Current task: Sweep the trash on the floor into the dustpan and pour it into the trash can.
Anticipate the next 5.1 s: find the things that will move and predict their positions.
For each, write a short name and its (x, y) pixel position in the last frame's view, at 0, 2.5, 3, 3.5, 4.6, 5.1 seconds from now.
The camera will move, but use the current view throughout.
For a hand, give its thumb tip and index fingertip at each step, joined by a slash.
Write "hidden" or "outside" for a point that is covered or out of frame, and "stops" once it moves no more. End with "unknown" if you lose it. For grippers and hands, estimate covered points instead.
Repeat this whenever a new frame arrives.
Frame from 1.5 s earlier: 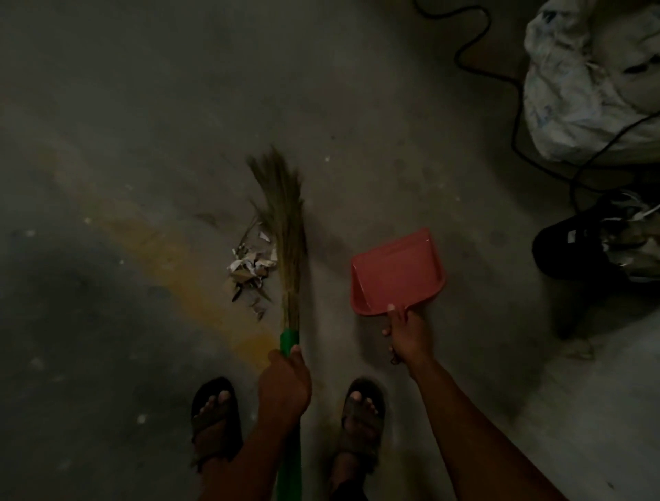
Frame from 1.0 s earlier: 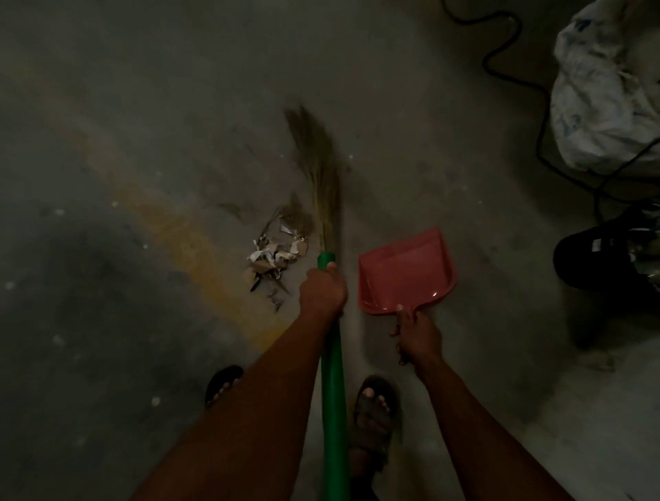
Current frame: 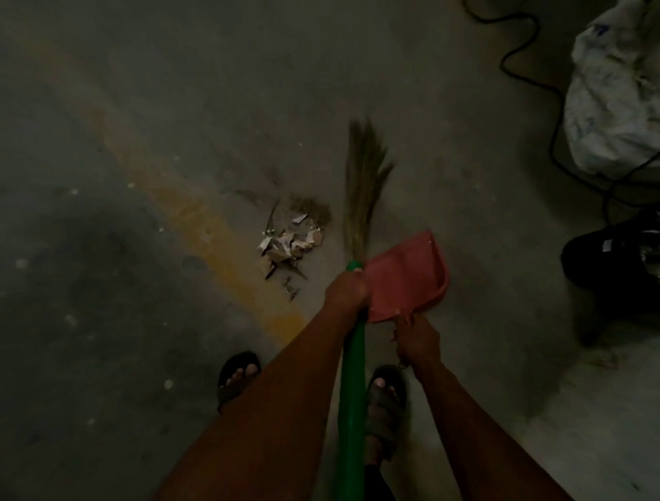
grass broom with green handle: (355, 267) hidden (320, 366) (308, 362) (204, 262) (209, 277)
red plastic dustpan: (405, 280) (364, 278) (379, 286) (362, 293) (333, 285) (331, 268)
pile of paper and cardboard scraps: (289, 243) hidden (296, 245) (301, 237) (313, 230) (324, 243)
right hand: (398, 309)/(397, 321) (374, 302)/(388, 317) (399, 316)/(402, 321) (379, 309)/(390, 326) (354, 293)/(364, 319) (353, 276)/(361, 299)

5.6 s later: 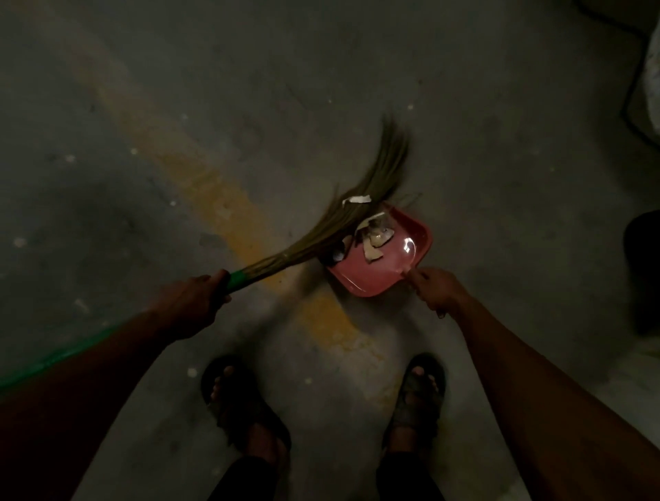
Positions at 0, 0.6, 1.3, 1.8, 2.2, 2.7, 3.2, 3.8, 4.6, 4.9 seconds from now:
grass broom with green handle: (239, 278) (245, 310) (286, 335) (296, 249) (306, 207) (282, 264) (273, 267) (293, 305) (293, 295) (300, 274)
red plastic dustpan: (379, 254) (395, 244) (427, 231) (429, 263) (420, 273) (425, 259) (422, 269) (423, 283) (450, 284) (441, 307)
pile of paper and cardboard scraps: (369, 234) (406, 244) (438, 236) (433, 261) (426, 271) (427, 256) (422, 265) (420, 276) (450, 286) (441, 307)
left hand: (224, 295)/(220, 284) (239, 332)/(234, 307) (279, 324)/(268, 369) (293, 248)/(288, 269) (304, 217)/(286, 213) (276, 272)/(271, 260) (274, 279)/(271, 262) (289, 317)/(282, 298) (293, 305)/(286, 301) (298, 286)/(283, 278)
right hand: (404, 263)/(413, 288) (418, 276)/(416, 304) (444, 271)/(438, 300) (449, 296)/(443, 324) (443, 297)/(444, 327) (440, 273)/(445, 303) (442, 297)/(439, 323) (441, 307)/(442, 334) (467, 329)/(457, 351) (460, 339)/(453, 360)

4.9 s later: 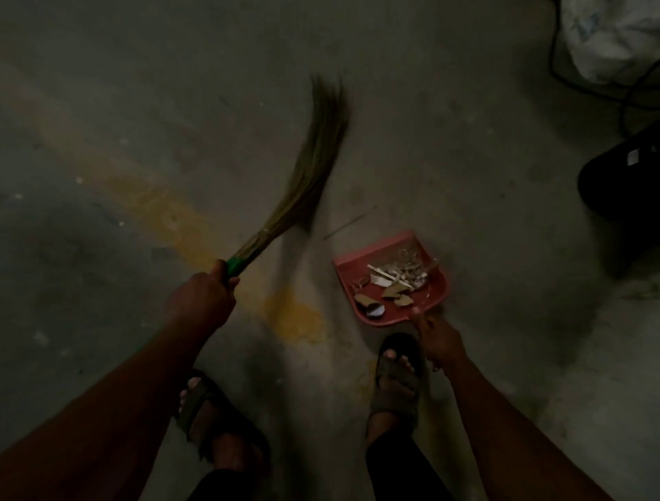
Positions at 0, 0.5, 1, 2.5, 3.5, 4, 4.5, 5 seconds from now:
grass broom with green handle: (236, 264) (266, 326) (288, 273) (626, 62) (607, 128) (624, 120) (602, 128) (616, 127)
red plastic dustpan: (393, 280) (397, 286) (418, 251) outside outside outside outside outside
pile of paper and cardboard scraps: (393, 280) (404, 288) (423, 249) outside outside outside outside outside
left hand: (234, 276)/(220, 272) (263, 338)/(257, 310) (288, 283)/(280, 265) outside/(566, 98) (617, 126)/(557, 161) (632, 122)/(575, 151) (615, 127)/(555, 159) (632, 127)/(564, 161)
right hand: (415, 308)/(414, 332) (419, 306)/(417, 333) (437, 294)/(429, 319) outside outside outside outside outside

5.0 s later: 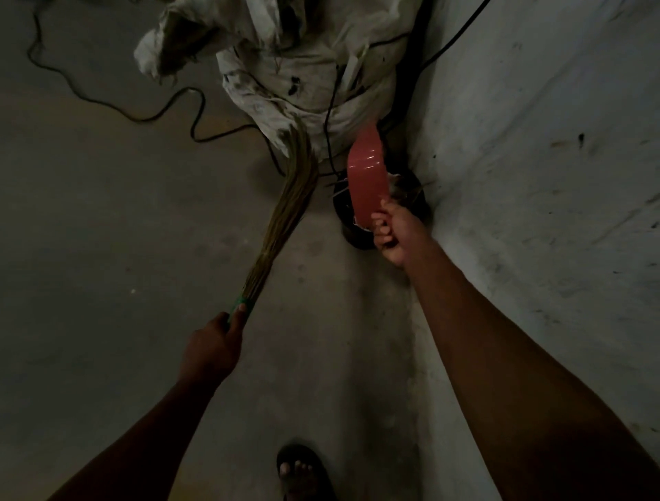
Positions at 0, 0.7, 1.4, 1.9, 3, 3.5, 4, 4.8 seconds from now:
grass broom with green handle: (243, 302) (241, 314) (208, 387) (263, 379) (214, 376) outside hidden hidden
red plastic dustpan: (368, 181) (357, 197) (343, 343) (396, 331) (422, 327) outside hidden hidden
left hand: (242, 307)/(230, 337) (239, 319)/(231, 351) (206, 395)/(195, 424) (260, 389)/(245, 411) (217, 407)/(189, 402) outside unknown
right hand: (381, 206)/(380, 205) (358, 240)/(358, 240) (339, 414)/(349, 408) (374, 387)/(386, 384) (397, 379)/(452, 378) outside unknown

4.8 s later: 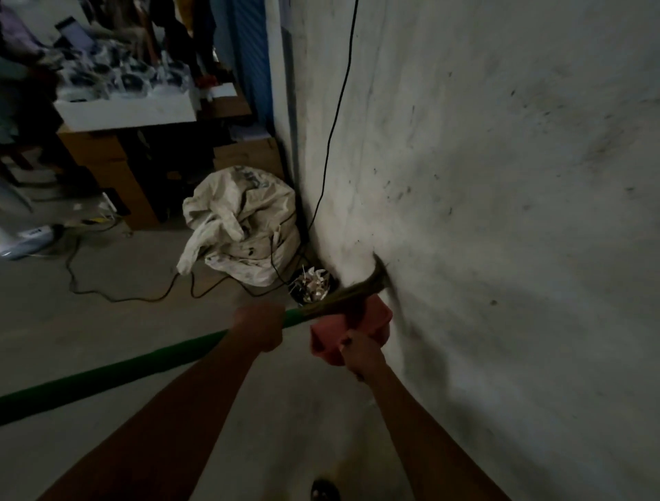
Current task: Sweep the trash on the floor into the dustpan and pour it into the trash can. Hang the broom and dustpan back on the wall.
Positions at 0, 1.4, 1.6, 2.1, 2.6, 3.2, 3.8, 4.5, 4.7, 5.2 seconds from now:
grass broom with green handle: (278, 322) outside outside outside outside outside outside outside outside outside
red plastic dustpan: (351, 330) outside outside outside outside outside outside outside outside hidden
left hand: (275, 329)/(278, 318) outside outside outside outside unknown
right hand: (341, 341)/(342, 345) outside outside outside outside outside outside outside unknown

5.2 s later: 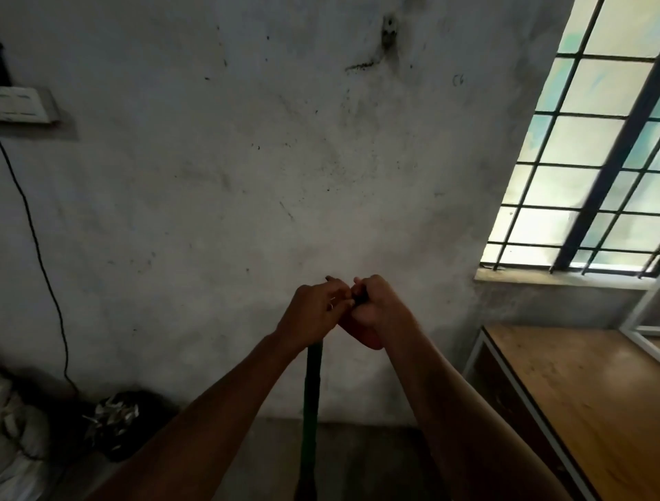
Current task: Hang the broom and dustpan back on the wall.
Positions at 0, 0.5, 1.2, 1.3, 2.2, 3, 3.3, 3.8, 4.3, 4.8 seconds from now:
grass broom with green handle: (310, 424) (346, 426) (328, 401) (330, 394) (359, 282) (398, 184) (393, 174) (374, 169) (387, 110) hidden
red plastic dustpan: (361, 329) (380, 330) (373, 357) (376, 352) (411, 239) (426, 159) (432, 155) (436, 149) (418, 154) (385, 145)
left hand: (352, 300)/(353, 297) (362, 293)/(365, 299) (371, 252)/(370, 258) (370, 248)/(369, 253) (378, 141)/(388, 138) (400, 43)/(406, 34) (391, 29)/(402, 23) (394, 41)/(394, 31) (383, 30)/(387, 26) (385, 41)/(387, 39)
right hand: (355, 299)/(349, 283) (372, 287)/(371, 283) (379, 260)/(378, 263) (377, 255)/(377, 257) (423, 134)/(418, 138) (438, 55)/(435, 57) (447, 46)/(440, 52) (428, 44)/(419, 52) (418, 52)/(411, 56) (396, 41)/(395, 41)

